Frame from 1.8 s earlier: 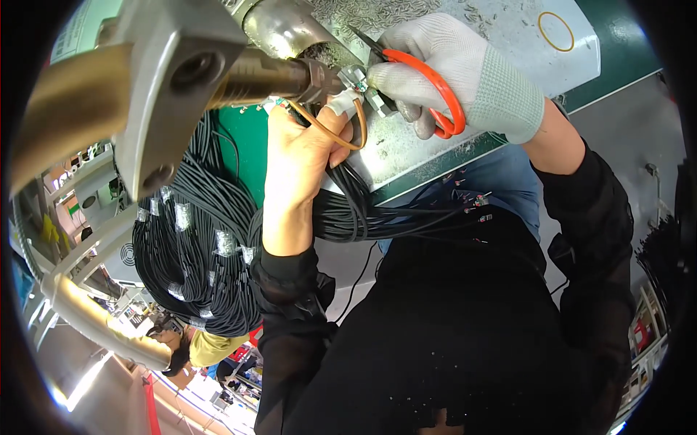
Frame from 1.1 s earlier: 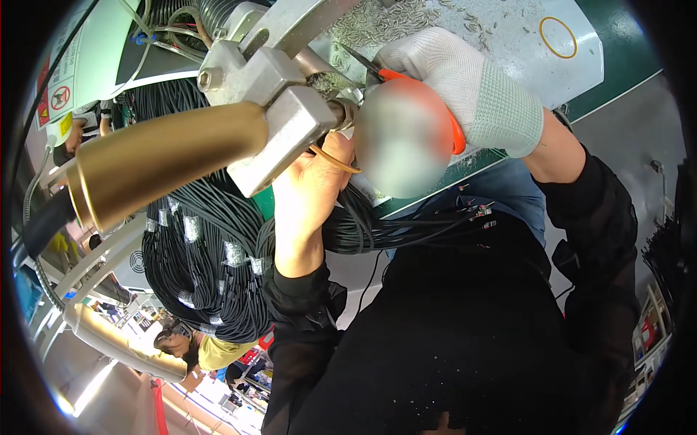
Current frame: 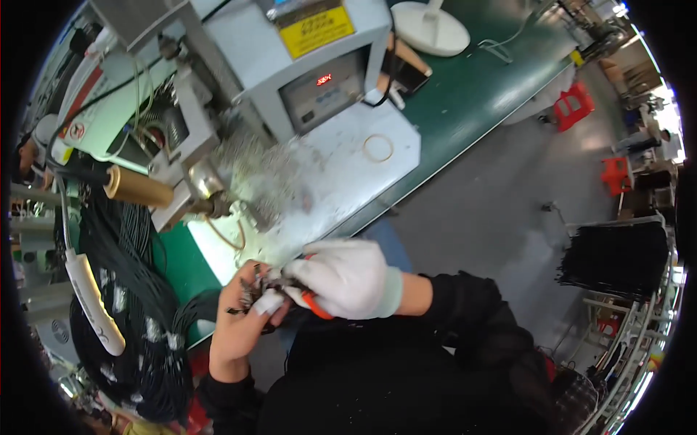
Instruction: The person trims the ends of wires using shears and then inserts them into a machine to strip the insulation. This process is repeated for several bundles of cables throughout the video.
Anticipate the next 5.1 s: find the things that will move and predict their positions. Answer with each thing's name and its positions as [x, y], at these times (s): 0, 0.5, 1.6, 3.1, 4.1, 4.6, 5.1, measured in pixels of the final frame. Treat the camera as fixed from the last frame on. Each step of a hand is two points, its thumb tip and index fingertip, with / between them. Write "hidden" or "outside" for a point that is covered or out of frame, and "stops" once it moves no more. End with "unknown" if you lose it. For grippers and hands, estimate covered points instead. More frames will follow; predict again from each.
orange-handled shears: [309, 299] [319, 266] [347, 289] [313, 295] [285, 195] stops
bundle of black cables with metal connectors: [267, 291] [287, 307] [251, 299] [274, 308] [246, 282] [245, 280] [246, 288]
left hand: [279, 294]/[277, 280] [267, 292]/[269, 279] [304, 332]/[317, 322] [277, 272]/[260, 265] [240, 219]/[240, 217] [238, 228]/[239, 217] [242, 231]/[244, 231]
right hand: [297, 283]/[295, 267] [285, 267]/[303, 282] [314, 307]/[333, 321] [302, 277]/[300, 266] [256, 204]/[274, 206] [254, 207]/[271, 199] [257, 212]/[272, 217]

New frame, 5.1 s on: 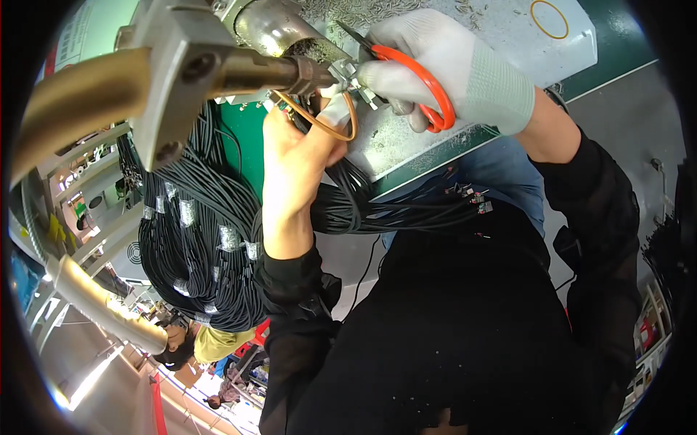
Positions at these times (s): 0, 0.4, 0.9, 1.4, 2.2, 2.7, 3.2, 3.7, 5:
orange-handled shears: [409, 65] [451, 190] [494, 213] [461, 220] [460, 211] [407, 71] [403, 57] [403, 55] [525, 191]
bundle of black cables with metal connectors: [348, 200] [372, 233] [383, 245] [397, 242] [386, 234] [352, 201] [342, 190] [341, 193] [419, 248]
left hand: [341, 114]/[343, 114] [379, 221]/[386, 200] [430, 251]/[438, 242] [409, 199]/[390, 188] [392, 170]/[379, 167] [330, 93]/[327, 92] [335, 96]/[331, 100] [334, 98]/[334, 99] [443, 214]/[432, 197]
right hand: [367, 86]/[390, 94] [431, 182]/[446, 160] [458, 243]/[467, 240] [456, 191]/[463, 177] [443, 196]/[449, 182] [383, 84]/[392, 64] [350, 70]/[394, 92] [355, 71]/[397, 95] [490, 205]/[474, 207]

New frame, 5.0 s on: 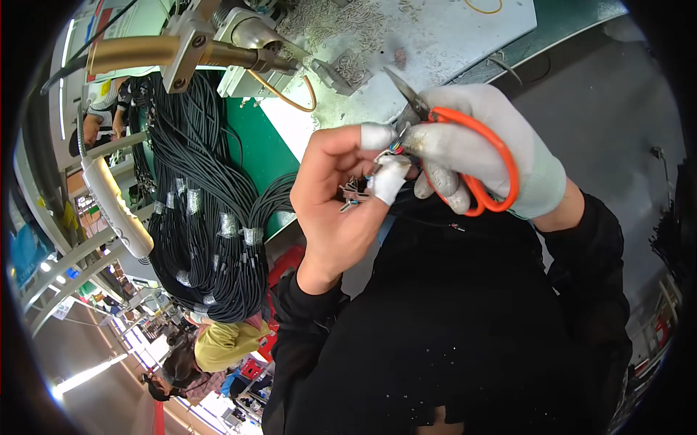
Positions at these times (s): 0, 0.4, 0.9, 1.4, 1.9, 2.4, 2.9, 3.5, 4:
orange-handled shears: [457, 128] [472, 160] [438, 165] [463, 176] [429, 173] [412, 87] [361, 50] [359, 54] [485, 79]
bundle of black cables with metal connectors: [370, 190] [377, 206] [370, 195] [390, 193] [383, 194] [339, 191] [321, 162] [320, 163] [331, 194]
left hand: [396, 167]/[379, 147] [405, 194]/[406, 176] [378, 151]/[355, 146] [395, 141]/[373, 133] [387, 141]/[369, 132] [315, 109]/[315, 107] [318, 90]/[317, 93] [322, 92]/[319, 95] [306, 130]/[315, 121]
right hand: [419, 138]/[417, 152] [435, 182]/[437, 187] [440, 139]/[437, 123] [447, 168]/[449, 156] [417, 154]/[421, 140] [379, 94]/[393, 103] [325, 62]/[354, 78] [327, 80]/[360, 82] [448, 73]/[440, 57]

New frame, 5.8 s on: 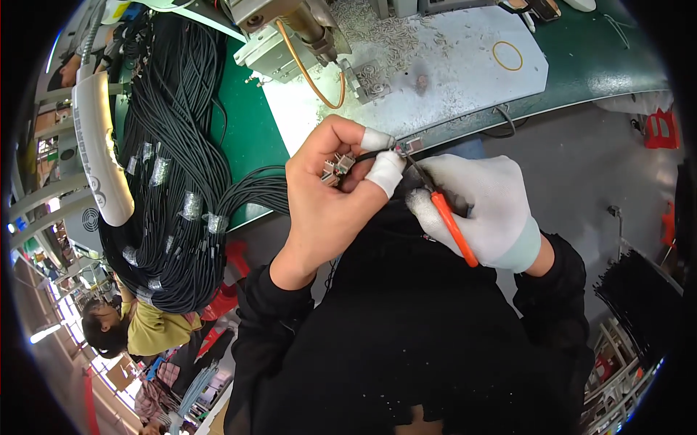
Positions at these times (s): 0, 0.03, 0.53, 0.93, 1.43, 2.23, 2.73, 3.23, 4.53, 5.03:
orange-handled shears: [441, 204] [441, 204] [425, 195] [433, 200] [394, 73] [389, 70] [395, 73] [424, 167] [450, 211] [428, 191]
bundle of black cables with metal connectors: [365, 196] [365, 198] [365, 204] [348, 212] [320, 176] [318, 163] [321, 182] [351, 196] [344, 203] [365, 211]
left hand: [393, 159]/[377, 149] [393, 159]/[377, 149] [392, 156]/[375, 152] [360, 152]/[355, 149] [328, 89]/[329, 88] [323, 96]/[321, 86] [320, 96]/[320, 92] [378, 194]/[380, 178] [383, 250]/[399, 252] [371, 173]/[364, 162]
right hand: [424, 198]/[420, 171] [422, 202]/[417, 174] [419, 172]/[421, 154] [408, 194]/[409, 189] [355, 65]/[372, 85] [352, 68]/[365, 92] [365, 85]/[373, 88] [402, 172]/[404, 154] [421, 238]/[426, 239] [420, 174]/[428, 156]

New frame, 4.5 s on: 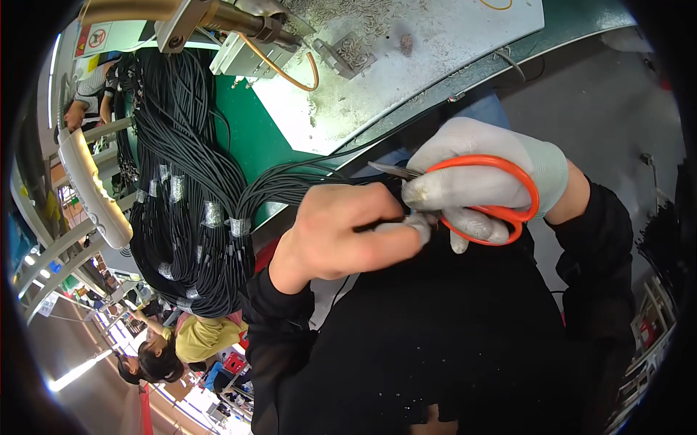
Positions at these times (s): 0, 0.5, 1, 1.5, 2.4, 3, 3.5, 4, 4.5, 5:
orange-handled shears: [463, 176] [434, 157] [439, 175] [428, 164] [376, 48] [362, 38] [362, 36] [457, 86] [409, 154] [450, 137]
bundle of black cables with metal connectors: [343, 185] [368, 190] [359, 193] [350, 190] [327, 170] [314, 147] [316, 148] [336, 190] [355, 190] [371, 192]
left hand: [397, 230]/[413, 231] [367, 148]/[357, 137] [373, 144]/[357, 131] [366, 148]/[352, 129] [313, 73]/[312, 76] [314, 81]/[311, 70] [313, 78]/[308, 72] [272, 139]/[316, 113] [333, 134]/[366, 107] [366, 168]/[380, 150]
right hand: [433, 212]/[440, 212] [422, 139]/[424, 117] [405, 176]/[416, 164] [394, 174]/[413, 169] [338, 49]/[364, 66] [324, 50]/[351, 61] [320, 50]/[347, 61] [432, 71]/[435, 51] [378, 150]/[393, 132] [406, 139]/[424, 173]

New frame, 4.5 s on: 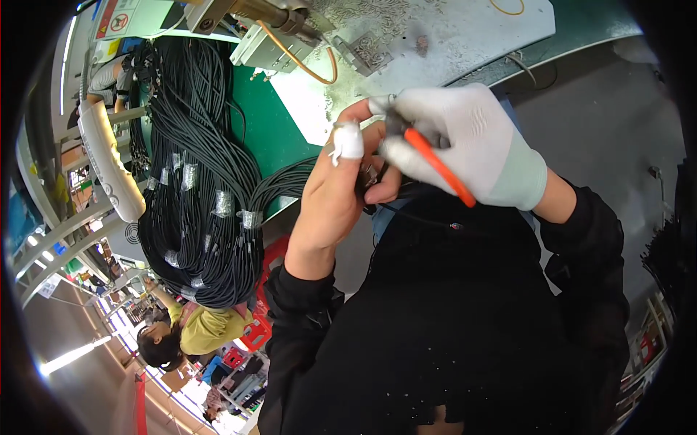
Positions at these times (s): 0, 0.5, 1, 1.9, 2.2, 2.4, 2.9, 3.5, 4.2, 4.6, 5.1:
orange-handled shears: [425, 150] [465, 135] [432, 152] [431, 170] [424, 170] [441, 126] [381, 32] [380, 33] [433, 101] [410, 156] [484, 120]
bundle of black cables with metal connectors: [370, 183] [386, 186] [376, 183] [363, 190] [366, 187] [346, 181] [331, 152] [329, 137] [336, 175] [368, 164] [400, 160]
left hand: [351, 127]/[383, 103] [381, 163]/[397, 144] [378, 170]/[373, 141] [371, 140]/[350, 134] [379, 135]/[360, 126] [340, 112]/[338, 112] [331, 66]/[331, 69] [325, 73]/[326, 62] [311, 130]/[359, 111] [354, 104]/[385, 86] [416, 132]/[404, 85]
right hand: [395, 144]/[409, 128] [423, 134]/[438, 169] [404, 158]/[417, 138] [407, 177]/[411, 166] [400, 154]/[409, 142] [408, 121]/[412, 129] [340, 37]/[372, 59] [350, 56]/[369, 46] [421, 75]/[425, 52] [398, 159]/[399, 134] [451, 123]/[458, 141]

